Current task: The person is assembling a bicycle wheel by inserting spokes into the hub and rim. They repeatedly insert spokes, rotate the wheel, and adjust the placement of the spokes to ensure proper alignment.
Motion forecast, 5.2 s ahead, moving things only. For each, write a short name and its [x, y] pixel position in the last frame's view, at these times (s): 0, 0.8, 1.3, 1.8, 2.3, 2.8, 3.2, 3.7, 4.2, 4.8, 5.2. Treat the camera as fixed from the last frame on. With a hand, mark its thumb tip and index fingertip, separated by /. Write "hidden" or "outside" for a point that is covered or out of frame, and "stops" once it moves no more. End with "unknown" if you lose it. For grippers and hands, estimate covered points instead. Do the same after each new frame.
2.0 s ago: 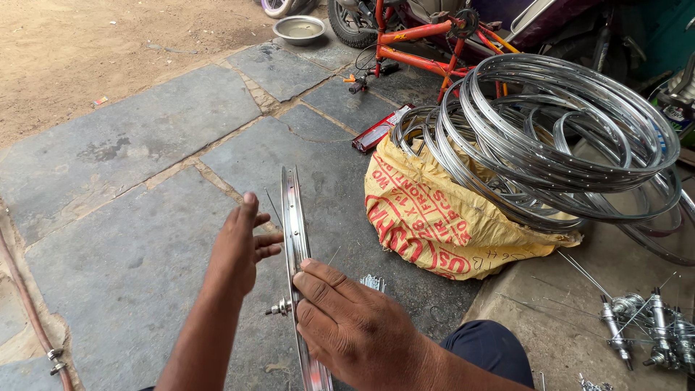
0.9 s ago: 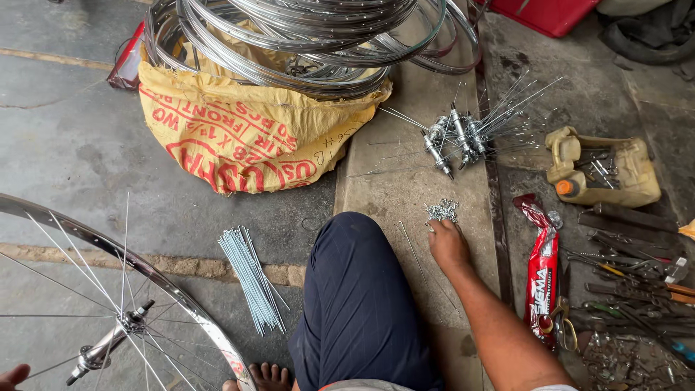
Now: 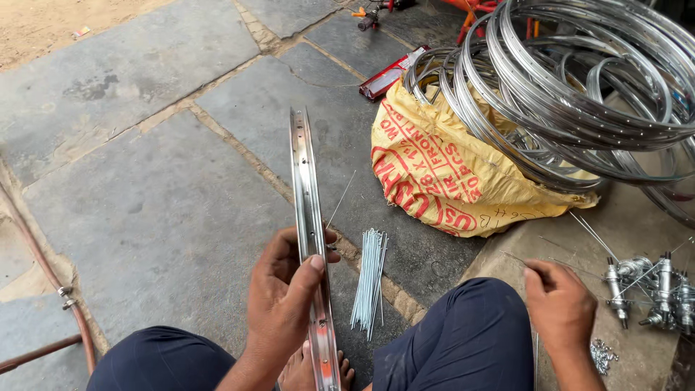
partly spoked chrome bicycle wheel: [313, 255] [286, 274] [294, 277] [299, 272] [304, 270] [326, 262] [308, 254] [295, 253] [301, 266] [299, 250] [302, 249]
left hand: [319, 260]/[321, 236] [317, 281]/[318, 247] [299, 260]/[317, 243] [306, 260]/[320, 248] [305, 262]/[324, 242] [329, 251]/[347, 240] [310, 250]/[324, 235] [293, 249]/[309, 239] [280, 225]/[303, 213] [305, 212]/[285, 189] [309, 213]/[283, 190]
right hand: [530, 272]/[532, 264] [306, 253]/[309, 243] [294, 272]/[296, 260] [310, 284]/[292, 266] [304, 283]/[298, 270] [331, 282]/[334, 265] [307, 278]/[303, 262] [296, 279]/[300, 265] [283, 254]/[283, 238] [323, 216]/[327, 226] [313, 213]/[323, 216]

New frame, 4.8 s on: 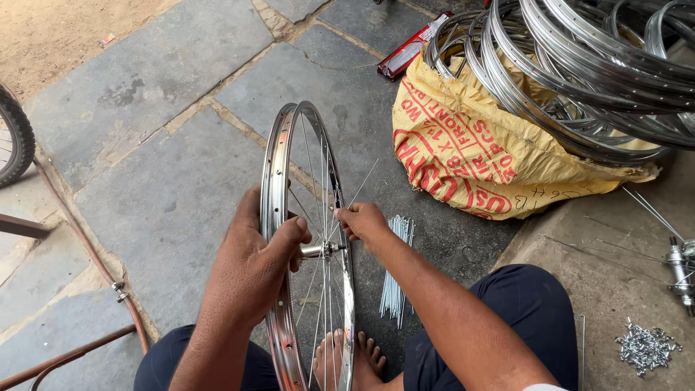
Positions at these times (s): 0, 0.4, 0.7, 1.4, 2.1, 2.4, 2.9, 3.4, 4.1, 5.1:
partly spoked chrome bicycle wheel: [309, 250] [312, 250] [307, 250] [311, 254] [307, 250] [295, 248] [340, 242] [268, 278] [312, 290] [318, 289]
left hand: [301, 220]/[282, 193] [306, 221]/[281, 192] [299, 225]/[280, 195] [312, 318]/[285, 281] [297, 276]/[313, 278] [357, 317]/[369, 325] [301, 269]/[306, 245] [279, 318]/[278, 284] [345, 312]/[341, 275] [330, 286]/[340, 278]
right hand: [336, 208]/[342, 217] [324, 207]/[336, 208] [317, 223]/[325, 195] [299, 250]/[306, 221] [636, 331]/[644, 322] [628, 364]/[639, 350] [625, 346]/[637, 350] [634, 335]/[649, 333] [331, 287]/[332, 273] [316, 320]/[294, 299]

